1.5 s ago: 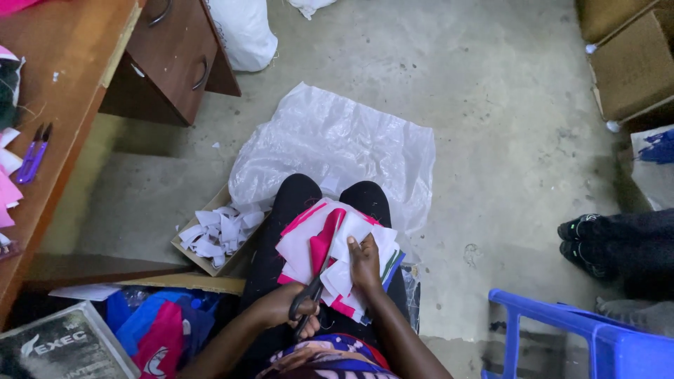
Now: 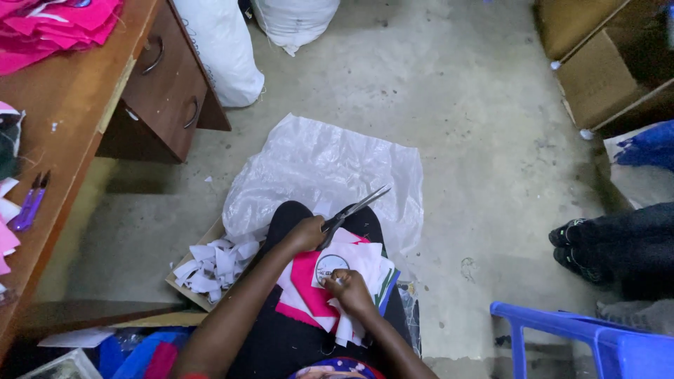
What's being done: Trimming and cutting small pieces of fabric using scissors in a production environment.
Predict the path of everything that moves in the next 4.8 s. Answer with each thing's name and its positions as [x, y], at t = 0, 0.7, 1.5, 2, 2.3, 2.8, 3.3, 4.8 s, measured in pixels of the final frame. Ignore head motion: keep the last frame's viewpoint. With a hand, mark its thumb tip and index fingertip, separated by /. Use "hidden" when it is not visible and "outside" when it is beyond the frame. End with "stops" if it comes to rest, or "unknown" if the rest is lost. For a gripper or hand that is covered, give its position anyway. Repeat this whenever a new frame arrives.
large black-handled scissors: [343, 215] [333, 261] [268, 318] [292, 303] [296, 302] [290, 299] [287, 342] [291, 318]
pink fabric piece with round logo and white backing: [325, 275] [321, 280] [314, 285] [312, 287] [312, 288] [313, 287] [348, 263] [316, 290]
bunch of white backing scraps: [348, 324] [342, 321] [346, 318] [343, 324] [347, 328] [355, 314] [390, 329] [333, 343]
left hand: [330, 234]/[325, 232] [325, 281]/[311, 280] [253, 346]/[252, 357] [284, 329]/[280, 340] [295, 328]/[285, 338] [256, 311]/[258, 312] [266, 377]/[269, 378] [276, 354]/[269, 365]
right hand: [322, 277]/[336, 290] [323, 275]/[320, 280] [326, 278]/[330, 287] [320, 283]/[323, 289] [323, 289]/[330, 299] [363, 272]/[355, 276] [368, 268]/[395, 288] [321, 304]/[325, 303]

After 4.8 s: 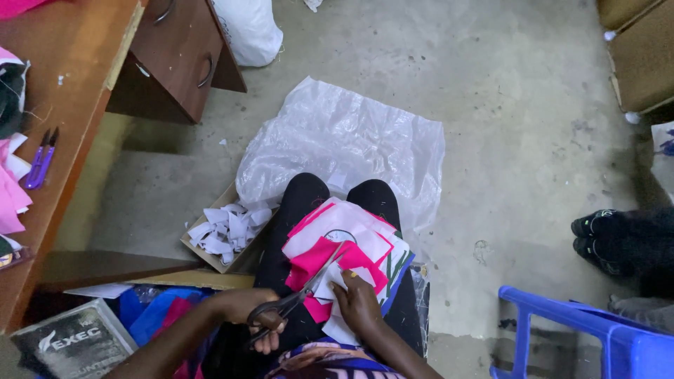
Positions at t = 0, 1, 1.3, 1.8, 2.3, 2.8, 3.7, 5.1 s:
large black-handled scissors: [301, 295] [299, 239] [177, 312] [283, 211] [326, 211] [311, 195] [302, 312] [309, 285]
pink fabric piece with round logo and white backing: [329, 272] [315, 280] [201, 339] [180, 334] stops
pink fabric piece with round logo and white backing: [339, 234] [339, 234] [339, 234] [339, 234] [340, 252] [347, 256] [350, 237] [343, 236]
bunch of white backing scraps: [341, 322] [369, 311] [379, 305] [388, 294] [368, 292] stops
left hand: [283, 330]/[277, 339] [298, 266]/[293, 256] [178, 327]/[188, 318] [283, 245]/[274, 237] [307, 242]/[304, 229] [330, 235]/[329, 229] [272, 354]/[268, 358] [299, 313]/[297, 323]
right hand: [332, 283]/[336, 282] [364, 280]/[364, 276] [378, 287]/[387, 281] [388, 269]/[397, 271] [345, 249]/[344, 251] [339, 250]/[341, 258] [355, 243]/[349, 247] [344, 252]/[339, 255]

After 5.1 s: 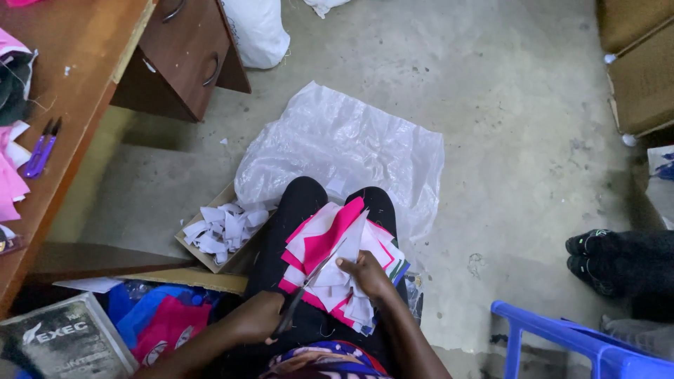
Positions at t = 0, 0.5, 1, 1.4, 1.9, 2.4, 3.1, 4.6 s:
large black-handled scissors: [301, 290] [315, 274] [318, 268] [322, 257] [327, 227] [364, 200] [310, 227] [310, 225]
pink fabric piece with round logo and white backing: [337, 242] [336, 247] [336, 251] [338, 252] [335, 254] [335, 253] [327, 278] [332, 266]
bunch of white backing scraps: [358, 301] [358, 311] [357, 311] [357, 313] [356, 311] [351, 308] [363, 304] [340, 315]
left hand: [290, 318]/[287, 328] [302, 312]/[298, 319] [307, 297]/[299, 307] [298, 284]/[295, 298] [314, 256]/[311, 260] [346, 226]/[343, 217] [303, 255]/[296, 254] [319, 261]/[316, 257]
right hand: [338, 258]/[332, 261] [333, 274]/[331, 276] [327, 273]/[331, 285] [333, 273]/[331, 277] [335, 276]/[322, 281] [341, 282]/[338, 272] [365, 278]/[363, 271] [319, 268]/[319, 282]

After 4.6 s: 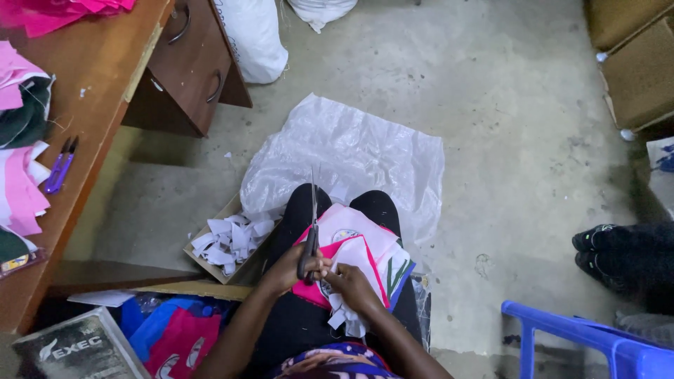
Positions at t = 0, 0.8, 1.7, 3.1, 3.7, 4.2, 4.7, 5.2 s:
large black-handled scissors: [314, 227] [284, 324] [292, 306] [356, 217] [321, 195] [332, 237] [272, 296] [253, 312]
pink fabric piece with round logo and white backing: [337, 267] [335, 271] [333, 269] [327, 277] [323, 263] [321, 279] stops
bunch of white backing scraps: [347, 314] [360, 308] [357, 310] [355, 308] [389, 307] [340, 307] [348, 311] [355, 312]
left hand: [323, 263]/[321, 259] [267, 361]/[263, 369] [282, 332]/[275, 348] [344, 235]/[339, 234] [323, 224]/[313, 217] [332, 260]/[327, 246] [263, 320]/[262, 317] [234, 347]/[227, 352]
right hand: [324, 269]/[324, 283] [346, 267]/[359, 276] [338, 270]/[346, 277] [357, 292]/[343, 276] [378, 270]/[394, 281] [340, 242]/[325, 271] [326, 268]/[329, 273] [332, 272]/[341, 260]

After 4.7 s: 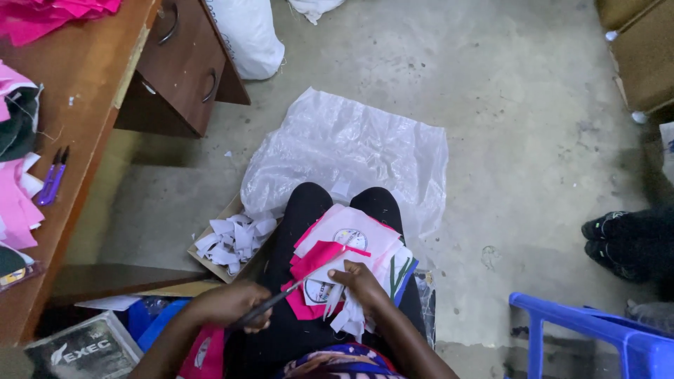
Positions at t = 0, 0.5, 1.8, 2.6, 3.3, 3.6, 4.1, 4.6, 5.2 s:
large black-handled scissors: [274, 301] [255, 318] [292, 293] [353, 231] [310, 236] [350, 250] [295, 246] [268, 322] [292, 300]
pink fabric piece with round logo and white backing: [320, 280] [320, 283] [315, 283] [315, 282] [332, 272] [332, 260] stops
bunch of white backing scraps: [351, 314] [359, 314] [356, 318] [361, 333] [360, 315] [340, 311] [342, 308] [346, 311] [343, 314]
left hand: [265, 326]/[264, 322] [237, 353]/[230, 359] [278, 320]/[275, 324] [324, 247]/[324, 239] [312, 261]/[305, 255] [332, 268]/[327, 256] [301, 273]/[302, 266] [248, 356]/[248, 365] [285, 330]/[279, 333]
right hand: [328, 270]/[330, 275] [333, 274]/[344, 261] [326, 283]/[341, 280] [328, 299]/[334, 304] [337, 272]/[342, 281] [333, 261]/[322, 262] [330, 258]/[333, 274] [333, 261]/[333, 264] [327, 264]/[334, 273]

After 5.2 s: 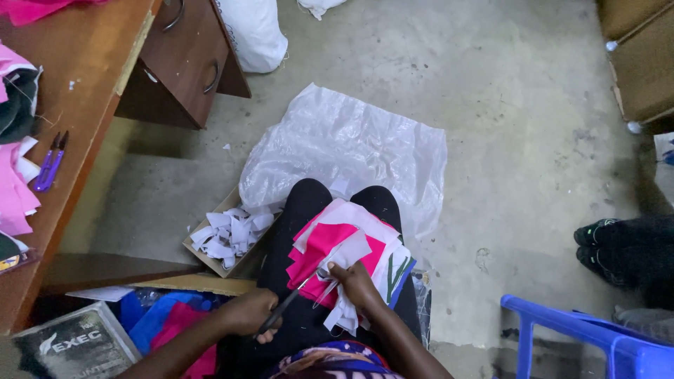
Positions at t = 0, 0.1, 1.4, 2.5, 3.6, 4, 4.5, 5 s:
large black-handled scissors: [292, 296] [294, 295] [278, 232] [348, 238] [345, 243] [306, 265] [269, 299] [303, 303]
pink fabric piece with round logo and white backing: [331, 261] [330, 260] [325, 264] [325, 266] [327, 271] [326, 274] [367, 266] [344, 269]
bunch of white backing scraps: [342, 312] [342, 313] [343, 309] [344, 302] [350, 307] [347, 308] [403, 309] [367, 307]
left hand: [283, 326]/[278, 329] [283, 327]/[278, 332] [275, 264]/[273, 258] [332, 253]/[326, 251] [332, 260]/[323, 257] [320, 277]/[313, 273] [253, 338]/[253, 336] [290, 341]/[287, 345]
right hand: [328, 261]/[334, 271] [326, 265]/[330, 271] [350, 251]/[332, 283] [346, 266]/[338, 261] [344, 247]/[325, 256] [336, 273]/[336, 273] [382, 263]/[385, 279] [334, 270]/[330, 269]

